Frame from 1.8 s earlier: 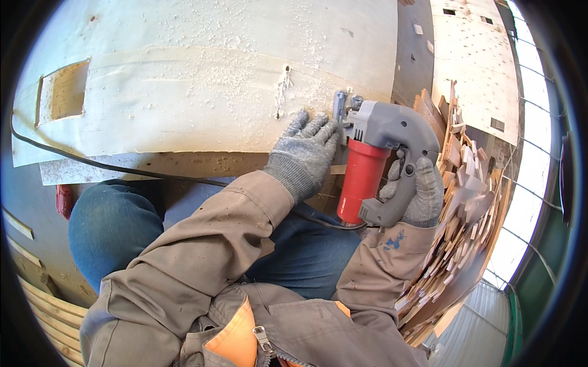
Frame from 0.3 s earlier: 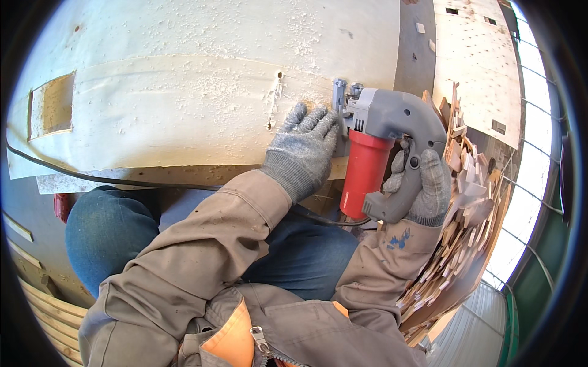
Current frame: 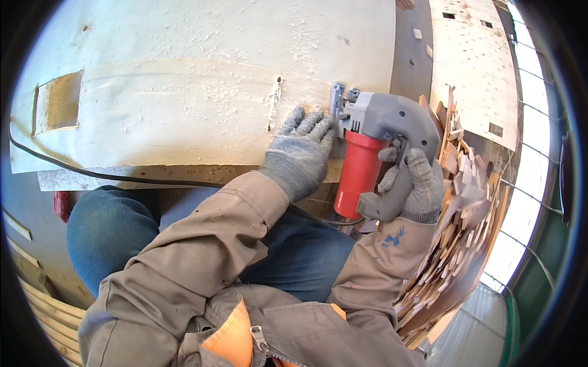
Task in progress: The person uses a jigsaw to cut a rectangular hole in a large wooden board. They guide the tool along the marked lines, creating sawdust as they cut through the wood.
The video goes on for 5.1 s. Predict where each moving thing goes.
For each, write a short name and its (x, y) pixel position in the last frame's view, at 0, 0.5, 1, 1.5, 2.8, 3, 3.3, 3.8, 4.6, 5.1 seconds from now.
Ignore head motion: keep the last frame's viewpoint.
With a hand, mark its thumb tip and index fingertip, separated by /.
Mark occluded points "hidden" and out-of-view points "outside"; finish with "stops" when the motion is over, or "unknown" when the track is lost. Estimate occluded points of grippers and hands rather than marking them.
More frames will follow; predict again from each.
red and grey corded jigsaw: (379, 144) (377, 148) (378, 142) (378, 143) (384, 152) (402, 172) (412, 181) (286, 111) (227, 108) (198, 103)
left hand: (322, 159)/(330, 128) (311, 202)/(320, 175) (248, 212)/(247, 188) (256, 205)/(253, 194) (256, 200)/(258, 173) (271, 198)/(275, 169) (279, 194)/(289, 164) (232, 153)/(252, 104) (207, 192)/(189, 113) (171, 167)/(158, 117)
right hand: (415, 149)/(401, 142) (396, 141)/(390, 135) (391, 134)/(386, 129) (394, 136)/(389, 131) (395, 156)/(399, 144) (418, 182)/(418, 168) (415, 195)/(423, 178) (246, 145)/(314, 105) (174, 189)/(227, 121) (221, 235)/(244, 193)

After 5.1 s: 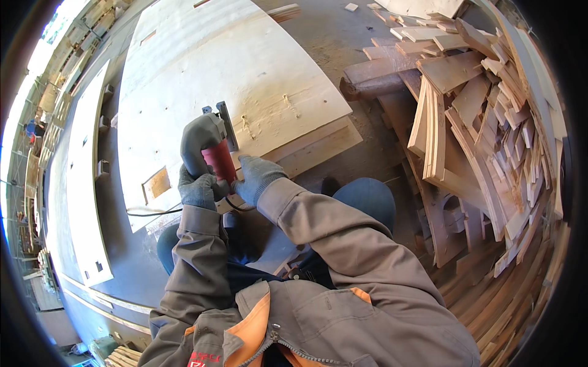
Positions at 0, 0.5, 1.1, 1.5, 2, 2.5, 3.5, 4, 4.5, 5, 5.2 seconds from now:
red and grey corded jigsaw: (209, 144) (205, 137) (200, 124) (202, 122) (199, 118) (199, 117) (211, 111) stops
left hand: (212, 175)/(198, 158) (190, 150)/(184, 146) (178, 136)/(180, 121) (180, 131)/(180, 116) (176, 125)/(179, 108) (172, 124)/(176, 106) (191, 110)/(196, 97) (202, 104)/(206, 96) stops
right hand: (230, 184)/(240, 165) (216, 167)/(224, 156) (198, 160)/(199, 145) (199, 161)/(201, 146) (193, 157)/(197, 142) (196, 155)/(198, 140) (199, 147)/(209, 130) (203, 145)/(212, 130) (217, 163)/(218, 147) (249, 192)/(241, 162) (249, 186)/(243, 157)

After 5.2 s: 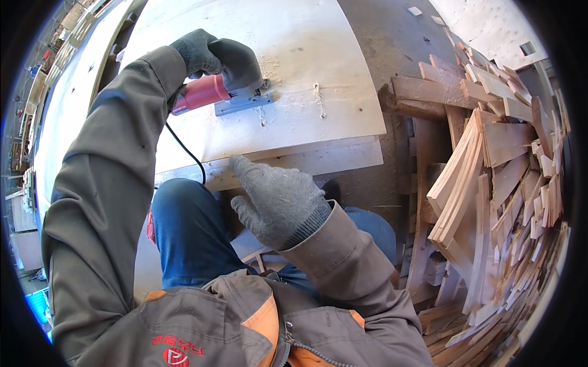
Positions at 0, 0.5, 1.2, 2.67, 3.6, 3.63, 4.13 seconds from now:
red and grey corded jigsaw: (226, 79) (227, 79) (224, 80) (231, 79) (240, 76) stops
left hand: (217, 69)/(221, 61) (215, 69)/(221, 60) (211, 70)/(215, 62) (220, 69)/(225, 59) (230, 66)/(234, 56) (230, 66)/(234, 56) (240, 62)/(241, 53)
right hand: (240, 203)/(242, 160) (245, 201)/(248, 159) (255, 203)/(258, 163) (250, 206)/(252, 163) stops

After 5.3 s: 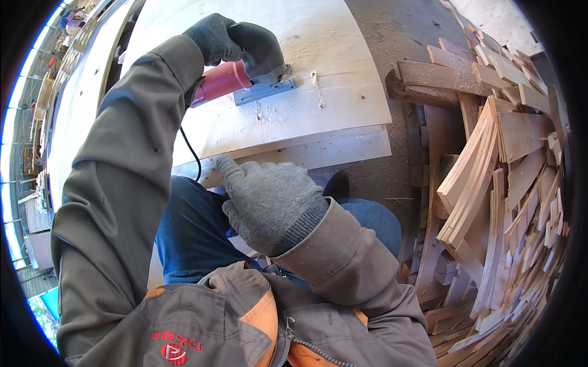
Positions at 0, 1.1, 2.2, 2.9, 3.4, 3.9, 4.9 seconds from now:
red and grey corded jigsaw: (245, 66) (251, 63) (257, 62) (260, 61) (262, 60) (265, 59) (270, 58)

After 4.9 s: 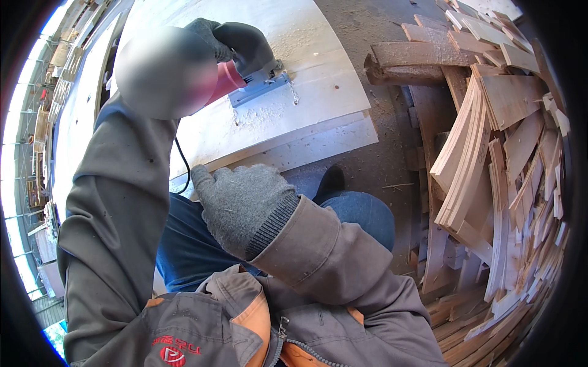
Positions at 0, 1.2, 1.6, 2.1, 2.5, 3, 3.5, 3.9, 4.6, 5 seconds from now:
left hand: (227, 59)/(229, 49) (231, 51)/(233, 42) (231, 50)/(236, 41) (233, 51)/(238, 41) (233, 51)/(237, 42) (236, 50)/(240, 41) (236, 50)/(240, 41) (235, 51)/(240, 41) (225, 56)/(230, 45) (210, 66)/(218, 47)
right hand: (221, 211)/(211, 175) (211, 205)/(211, 176) (220, 210)/(213, 173) (223, 207)/(216, 173) (225, 207)/(217, 175) (221, 206)/(216, 179) (220, 206)/(216, 179) (221, 204)/(218, 177) (227, 197)/(228, 166) (227, 199)/(228, 164)

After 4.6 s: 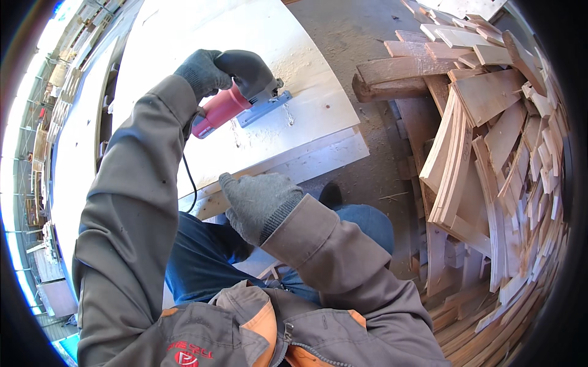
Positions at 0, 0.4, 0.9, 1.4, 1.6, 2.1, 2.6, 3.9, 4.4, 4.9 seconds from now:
red and grey corded jigsaw: (238, 88) (233, 89) (224, 81) (193, 151) (188, 152) (185, 150) (184, 143) (185, 149) (189, 152) (200, 148)
left hand: (228, 83)/(232, 72) (214, 92)/(221, 74) (204, 84)/(213, 66) (168, 160)/(174, 138) (165, 162)/(170, 142) (161, 159)/(166, 140) (159, 151)/(164, 129) (166, 162)/(171, 138) (170, 165)/(174, 143) (186, 153)/(194, 137)
right hand: (235, 210)/(235, 183) (235, 212)/(234, 181) (228, 211)/(226, 180) (232, 211)/(234, 190) (229, 211)/(233, 192) (228, 211)/(232, 192) (228, 205)/(231, 183) (335, 73)/(346, 60) (312, 85)/(325, 67) (289, 104)/(303, 81)

